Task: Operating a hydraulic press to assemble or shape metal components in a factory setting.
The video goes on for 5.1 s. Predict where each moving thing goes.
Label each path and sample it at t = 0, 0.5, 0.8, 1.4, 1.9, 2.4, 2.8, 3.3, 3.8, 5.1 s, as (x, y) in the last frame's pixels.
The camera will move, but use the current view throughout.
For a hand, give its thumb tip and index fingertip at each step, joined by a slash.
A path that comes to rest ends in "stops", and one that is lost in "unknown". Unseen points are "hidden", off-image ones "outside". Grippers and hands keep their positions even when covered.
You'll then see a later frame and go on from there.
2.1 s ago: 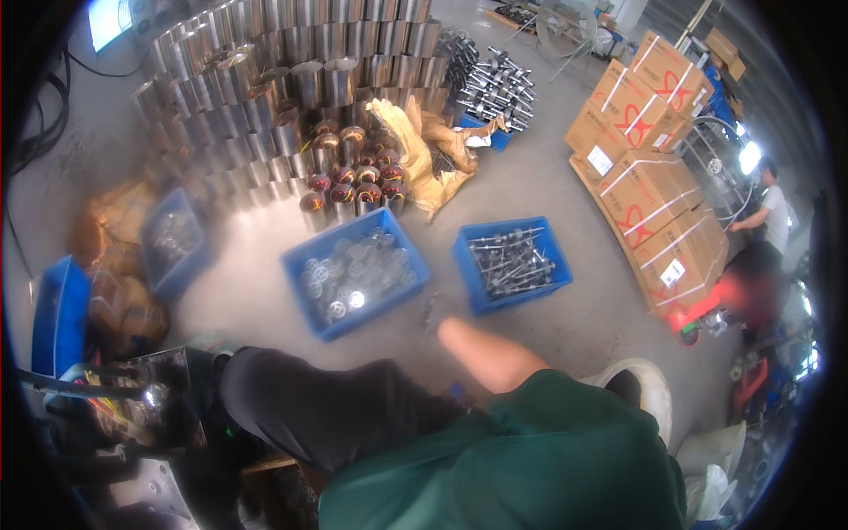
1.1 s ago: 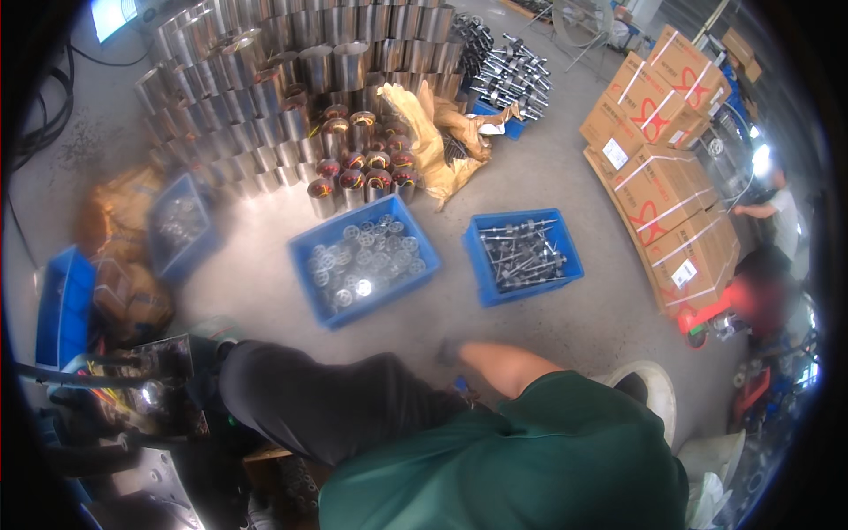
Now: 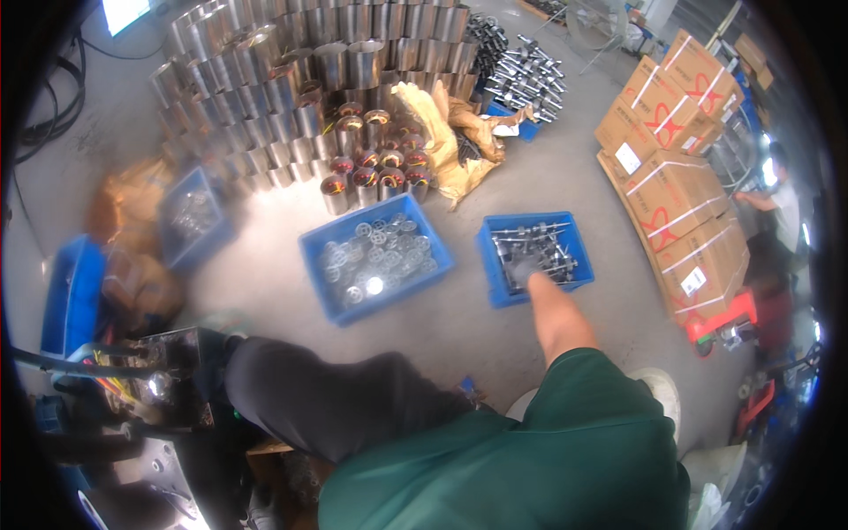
left hand: (272, 498)/(264, 487) (284, 502)/(281, 491) (283, 496)/(281, 485) (296, 497)/(294, 487) (309, 484)/(310, 476) (322, 485)/(324, 477) (330, 483)/(333, 475) (339, 463)/(343, 456) (329, 437)/(334, 429) outside
right hand: (498, 269)/(507, 258) (451, 287)/(456, 285) (269, 298)/(271, 294) (188, 375)/(189, 363) (208, 383)/(211, 368) (210, 411)/(213, 395) (216, 432)/(219, 415) (223, 439)/(225, 421) (222, 446)/(222, 427) (163, 451)/(153, 447)

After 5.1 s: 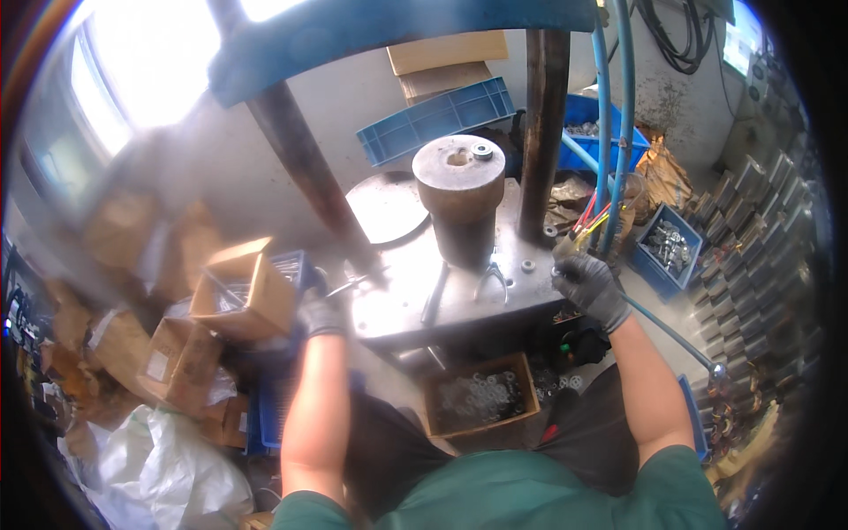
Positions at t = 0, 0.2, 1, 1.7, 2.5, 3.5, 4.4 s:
steel shaft with rotor: (342, 288) (357, 284) (338, 260) (373, 261) hidden (436, 103) (455, 113)
round metal spacer ring: (484, 152) (484, 152) (484, 152) (484, 152) (489, 152) (465, 152) hidden
left hand: (321, 271)/(330, 268) (341, 284)/(353, 289) (336, 257)/(332, 261) (384, 258)/(381, 253) (394, 258)/(394, 266) (461, 122)/(442, 104) (479, 135)/(464, 106)
right hand: (554, 283)/(555, 271) (550, 278)/(550, 266) (545, 272)/(546, 263) (528, 186)/(527, 175) (483, 152)/(487, 138) (529, 341)/(524, 332) (574, 411)/(565, 391)

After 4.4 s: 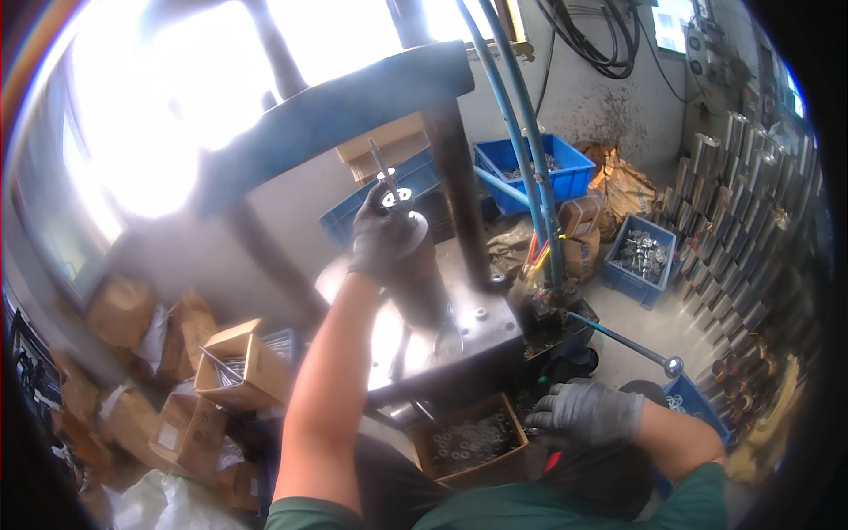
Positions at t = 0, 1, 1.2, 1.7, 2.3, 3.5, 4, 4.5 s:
press lever with ball knob: (623, 339) (602, 358) (604, 351) (601, 358) (601, 351) (604, 351) stops
right hand: (546, 437)/(535, 419) (633, 421)/(649, 412) (637, 408)/(648, 398) (636, 428)/(644, 419) (641, 411)/(638, 394) (635, 416)/(638, 401) (639, 415)/(639, 403) (642, 412)/(638, 398)

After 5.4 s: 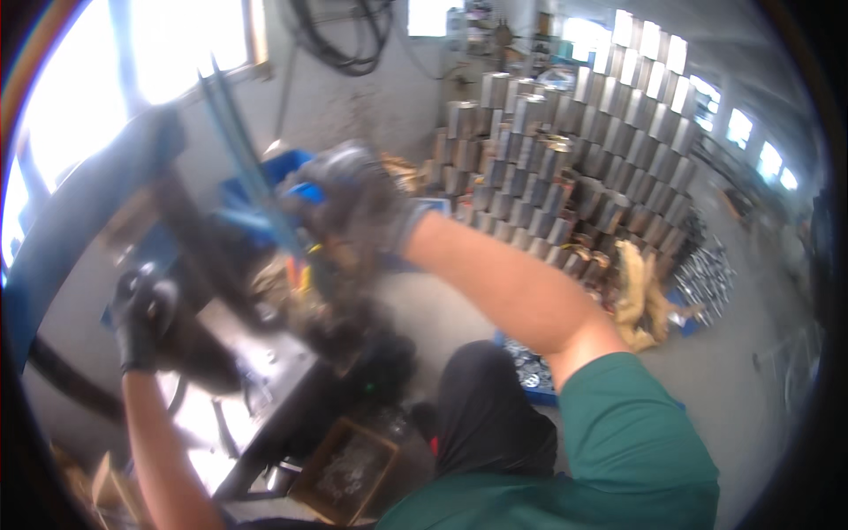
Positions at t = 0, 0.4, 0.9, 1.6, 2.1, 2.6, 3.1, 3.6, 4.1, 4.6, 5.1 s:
steel shaft with rotor: (146, 285) (142, 273) hidden hidden hidden hidden (529, 351) (566, 423) (676, 422) (676, 430) hidden
left hand: (148, 271)/(145, 266) (155, 280)/(152, 262) (291, 418)/(284, 398) (306, 430)/(305, 419) (330, 431)/(315, 414) (304, 432)/(295, 418) (316, 428)/(307, 416) (328, 456)/(326, 451) (321, 463)/(322, 456) (338, 465)/(330, 455) (339, 451)/(335, 438)
right hand: (287, 202)/(310, 188) (311, 240)/(316, 174) (311, 412)/(305, 408) (293, 410)/(288, 429) (342, 378)/(336, 387) (304, 423)/(299, 433) (525, 342)/(506, 352) (576, 410)/(570, 415) (678, 428)/(672, 435) (566, 403)/(564, 403) (455, 374)/(431, 372)

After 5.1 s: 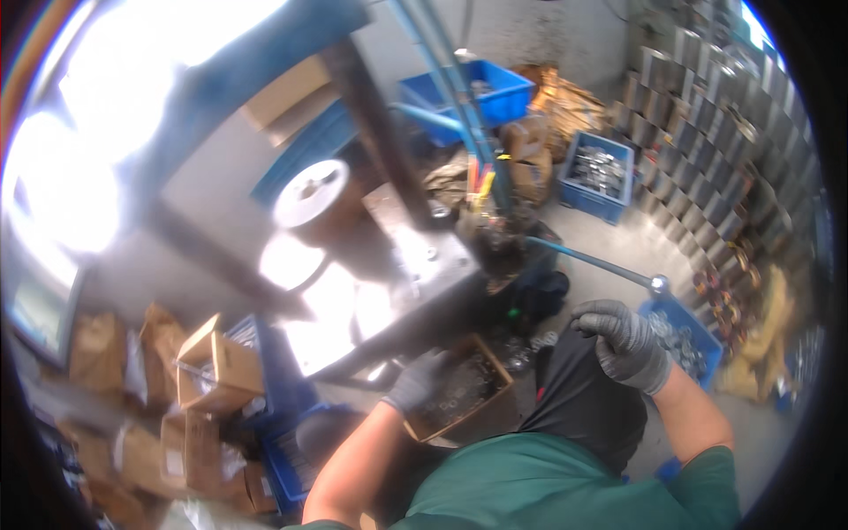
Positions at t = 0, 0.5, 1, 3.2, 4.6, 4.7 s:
bunch of steel rods: hidden hidden (306, 455) (301, 464) (268, 405) (281, 363)
left hand: (453, 368)/(455, 354) (287, 365)/(274, 354) (349, 489)/(342, 487) (297, 455)/(297, 458) (285, 433)/(268, 431) (291, 390)/(272, 384)
right hand: (602, 331)/(584, 321) (481, 258)/(470, 251) (468, 243)/(455, 229) (493, 225)/(489, 214) (438, 252)/(441, 248) (429, 254)/(434, 252)

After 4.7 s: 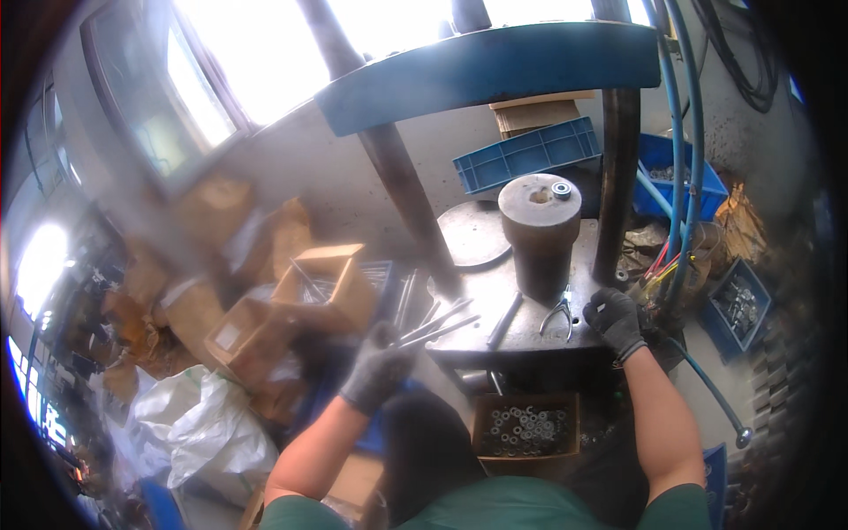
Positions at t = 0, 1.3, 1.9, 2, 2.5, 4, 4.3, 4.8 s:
bunch of steel rods: (424, 327) (502, 306) (492, 305) stops
steel rod: hidden hidden (485, 286) (480, 288) (431, 273) (573, 345) (573, 347) (575, 335)
small metal bushing: hidden hidden (595, 311) (595, 312) (603, 310) (584, 315) (584, 319) (570, 337)
left hand: (410, 353)/(395, 338) (498, 315)/(493, 293) (470, 308)/(468, 299) (465, 306)/(462, 296) (452, 277)/(445, 270) (561, 379)/(560, 365) (561, 380)/(564, 365) (561, 373)/(565, 355)
right hand: (589, 305)/(593, 305) (589, 340)/(594, 333) (605, 308)/(603, 307) (608, 305)/(605, 307) (620, 301)/(613, 306) (595, 312)/(590, 299) (592, 309)/(581, 309) (581, 320)/(568, 320)

